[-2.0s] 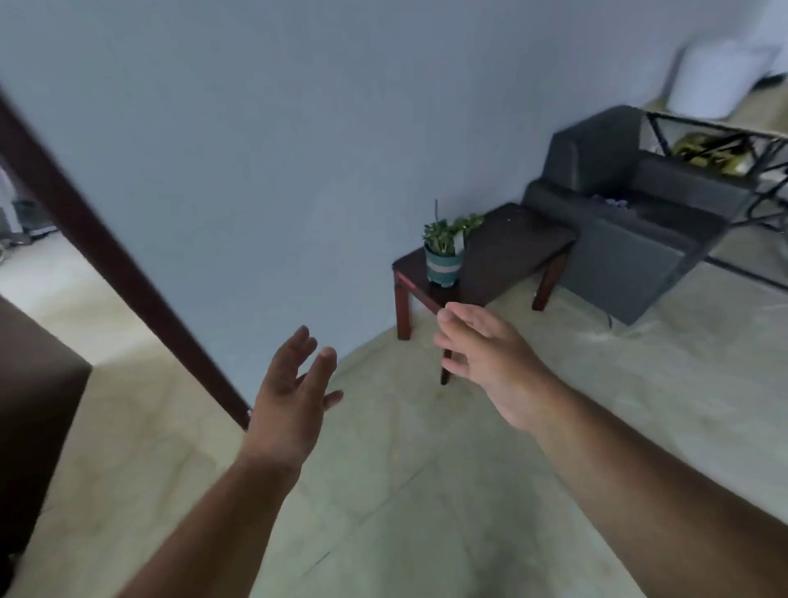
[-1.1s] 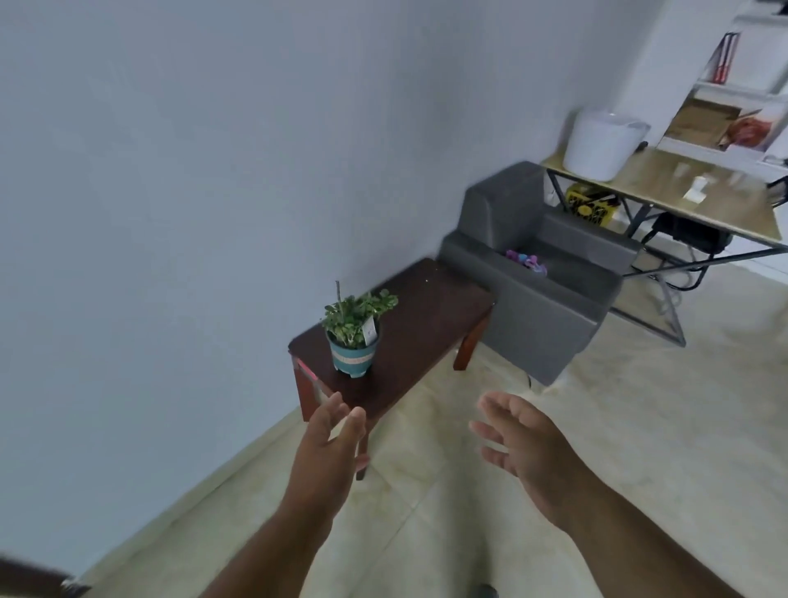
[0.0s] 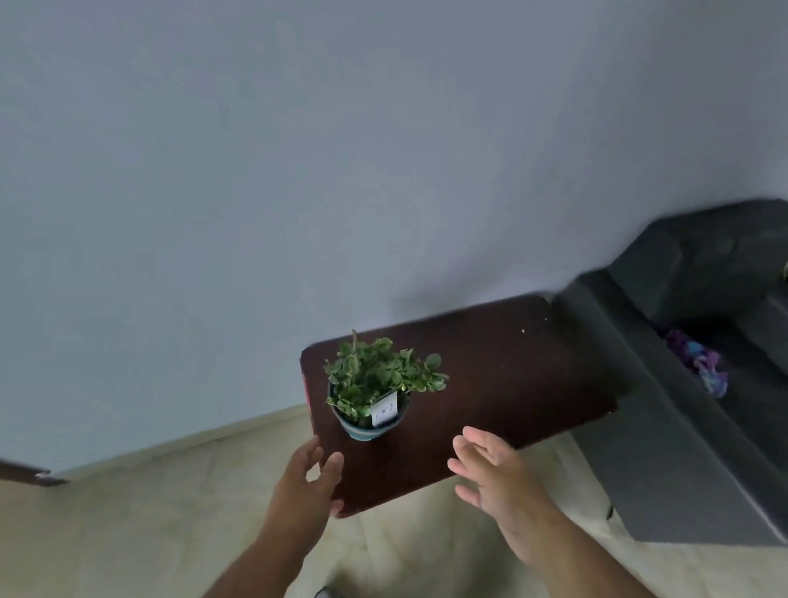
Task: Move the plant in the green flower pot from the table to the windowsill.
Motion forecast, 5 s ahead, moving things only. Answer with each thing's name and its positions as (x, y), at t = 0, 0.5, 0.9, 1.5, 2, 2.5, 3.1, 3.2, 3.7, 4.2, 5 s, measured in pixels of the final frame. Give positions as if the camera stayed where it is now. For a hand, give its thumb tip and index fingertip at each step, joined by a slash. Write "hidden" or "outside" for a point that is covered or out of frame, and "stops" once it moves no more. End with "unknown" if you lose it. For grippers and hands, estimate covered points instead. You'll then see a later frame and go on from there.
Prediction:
leafy plant in green pot: (371, 392) (371, 392) (371, 396) (309, 395) outside hidden hidden hidden hidden hidden hidden
left hand: (338, 454)/(320, 434) (364, 424)/(352, 418) (362, 423)/(351, 413) (299, 457)/(286, 451) unknown
right hand: (455, 436)/(461, 424) (407, 408)/(407, 397) (399, 405)/(395, 392) (362, 409)/(349, 390) outside unknown

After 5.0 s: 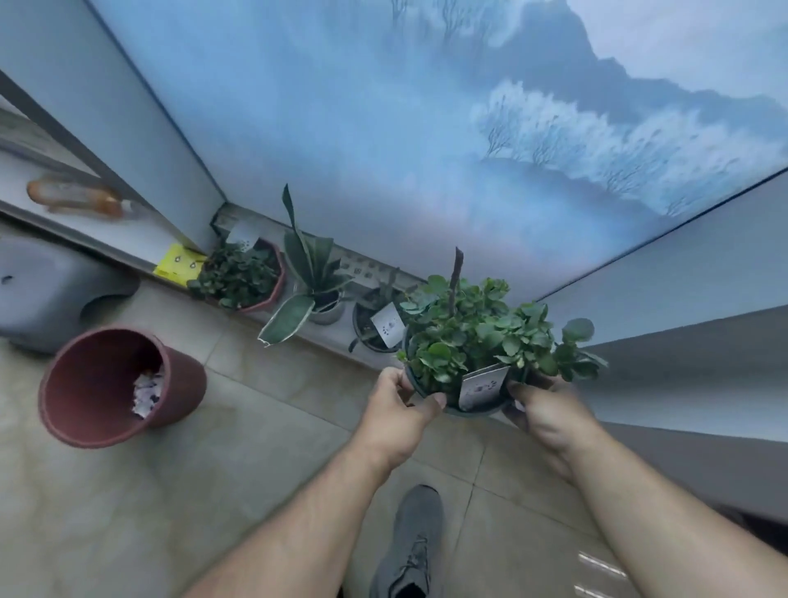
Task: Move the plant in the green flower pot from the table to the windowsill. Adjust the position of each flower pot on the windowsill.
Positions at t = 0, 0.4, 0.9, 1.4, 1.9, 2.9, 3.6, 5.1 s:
succulent in red octagonal pot: (244, 275) (244, 275) (244, 275) (244, 275) (244, 275) (249, 281) (263, 271) (265, 264)
white printed paper label: (243, 234) (243, 234) (243, 234) (243, 234) (243, 234) (243, 234) (225, 239) (209, 273)
left hand: (441, 396)/(413, 391) (438, 389)/(415, 383) (441, 383)/(422, 379) (400, 399)/(396, 380) (208, 392)/(200, 366) (173, 270)/(177, 260) (211, 288)/(209, 286) (214, 298)/(218, 295)
right hand: (506, 389)/(498, 372) (481, 378)/(478, 365) (482, 382)/(482, 370) (478, 409)/(481, 404) (346, 358)/(346, 351) (212, 304)/(235, 296) (237, 276)/(264, 275) (244, 300)/(235, 301)

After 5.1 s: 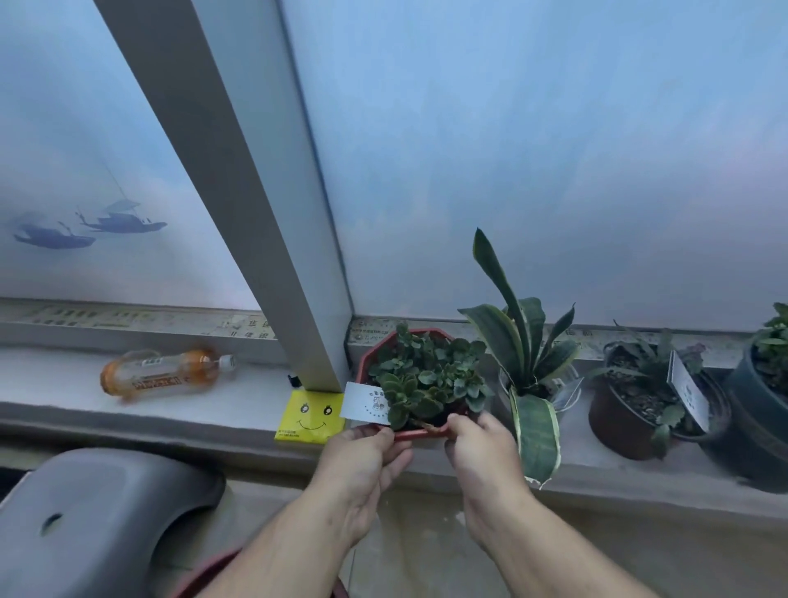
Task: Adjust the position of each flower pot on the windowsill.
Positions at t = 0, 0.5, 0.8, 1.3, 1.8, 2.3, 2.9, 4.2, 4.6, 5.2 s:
succulent in red octagonal pot: (416, 382) (413, 383) (416, 385) (417, 385) (410, 382) (396, 382) stops
white printed paper label: (366, 403) (364, 402) (372, 412) (388, 427) (411, 431) (404, 430) stops
left hand: (392, 436)/(394, 430) (347, 383)/(356, 385) (340, 378)/(360, 390) (359, 384)/(364, 390) (357, 407)/(362, 418) (480, 308)/(485, 303) (500, 425)/(520, 415) (602, 500)/(571, 467) (645, 503)/(610, 460) (641, 410)/(620, 417)
right hand: (447, 421)/(441, 424) (441, 421)/(445, 412) (455, 422)/(442, 417) (470, 442)/(458, 413) (461, 431)/(448, 383) (559, 450)/(557, 494) (573, 394)/(550, 391) (659, 495)/(632, 470) outside (762, 423)/(727, 417)

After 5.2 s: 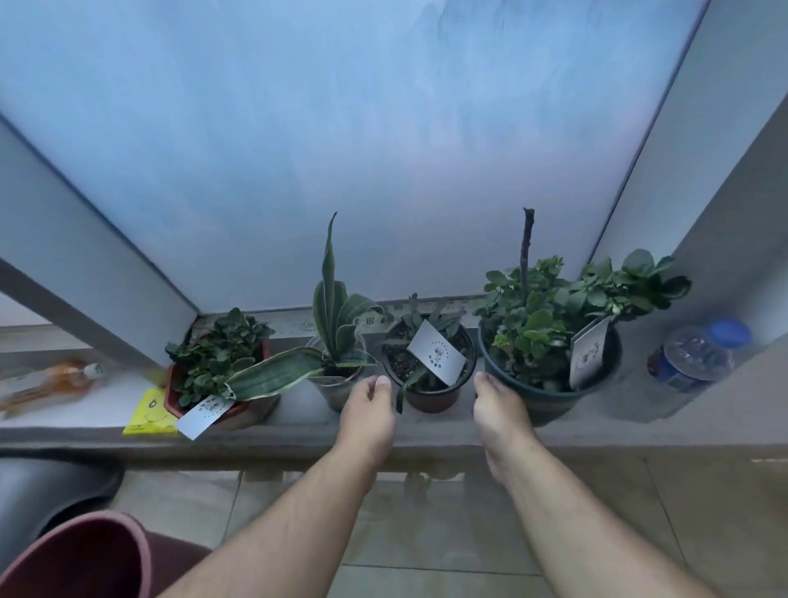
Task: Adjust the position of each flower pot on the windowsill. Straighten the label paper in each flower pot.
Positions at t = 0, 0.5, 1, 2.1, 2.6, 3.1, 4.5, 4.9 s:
leafy plant in green pot: (547, 351) (547, 351) (547, 351) (547, 351) (538, 349) (536, 349) (471, 365) (471, 365)
left hand: (383, 374)/(387, 380) (397, 374)/(405, 378) (386, 373)/(399, 376) (507, 419)/(501, 411) (510, 363)/(501, 346) (501, 358)/(490, 338) (151, 459)/(150, 440) (141, 438)/(142, 422)
right hand: (478, 373)/(476, 370) (465, 385)/(453, 370) (442, 389)/(431, 391) (644, 379)/(635, 395) (607, 359)/(591, 351) (596, 359)/(585, 353) (252, 435)/(250, 432) (255, 435)/(255, 434)

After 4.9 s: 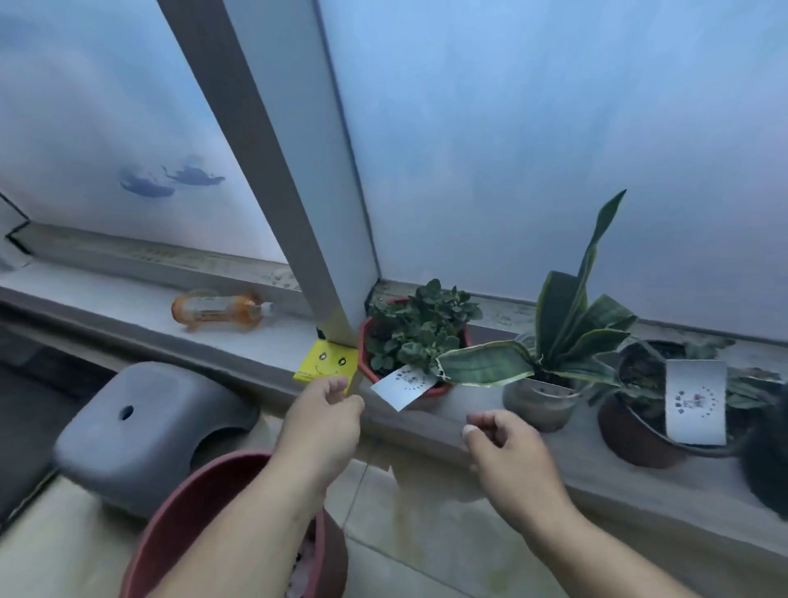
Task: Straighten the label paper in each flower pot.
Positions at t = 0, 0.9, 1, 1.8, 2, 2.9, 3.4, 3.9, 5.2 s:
white printed paper label: (404, 386) (398, 381) (395, 372) (398, 368) (395, 368) (403, 383) (414, 386) (404, 377) (397, 384)
left hand: (358, 393)/(352, 375) (372, 380)/(381, 379) (367, 362)/(377, 371) (382, 369)/(386, 360) (376, 366)/(380, 364) (369, 372)/(363, 358) (375, 372)/(368, 340) (376, 365)/(368, 344) (358, 375)/(366, 345)
right hand: (460, 427)/(459, 426) (394, 392)/(399, 383) (402, 368)/(400, 370) (414, 366)/(411, 366) (411, 368)/(408, 371) (424, 402)/(414, 376) (448, 433)/(427, 388) (432, 411)/(428, 418) (416, 409)/(417, 405)

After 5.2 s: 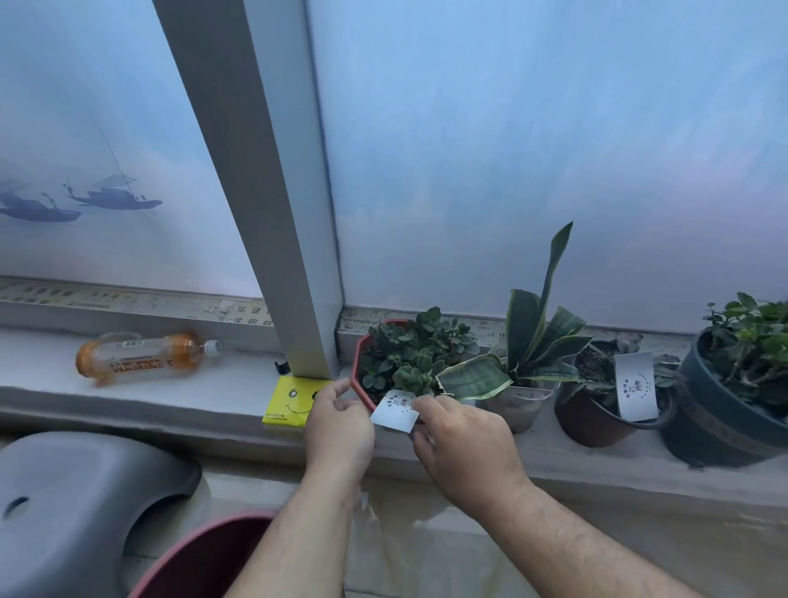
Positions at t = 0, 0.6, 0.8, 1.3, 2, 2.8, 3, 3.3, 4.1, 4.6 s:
succulent in red octagonal pot: (409, 366) (408, 365) (408, 365) (413, 369) (409, 366) (396, 359) stops
white printed paper label: (396, 411) (401, 389) (405, 386) (412, 386) (410, 385) (401, 368) (401, 372) stops
left hand: (358, 407)/(361, 376) (364, 406)/(352, 386) (378, 408)/(371, 405) (399, 428)/(407, 426) (392, 409)/(396, 409) (390, 407)/(392, 408) (392, 407)/(389, 408) (393, 406)/(395, 407) (390, 407)/(394, 408) (387, 406)/(397, 417)
right hand: (424, 432)/(425, 428) (415, 386)/(419, 404) (420, 381)/(426, 403) (426, 376)/(428, 406) (425, 374)/(421, 398) (413, 382)/(406, 403) (417, 384)/(411, 406) (414, 387)/(409, 405) (419, 385)/(412, 399) (427, 398)/(427, 406)

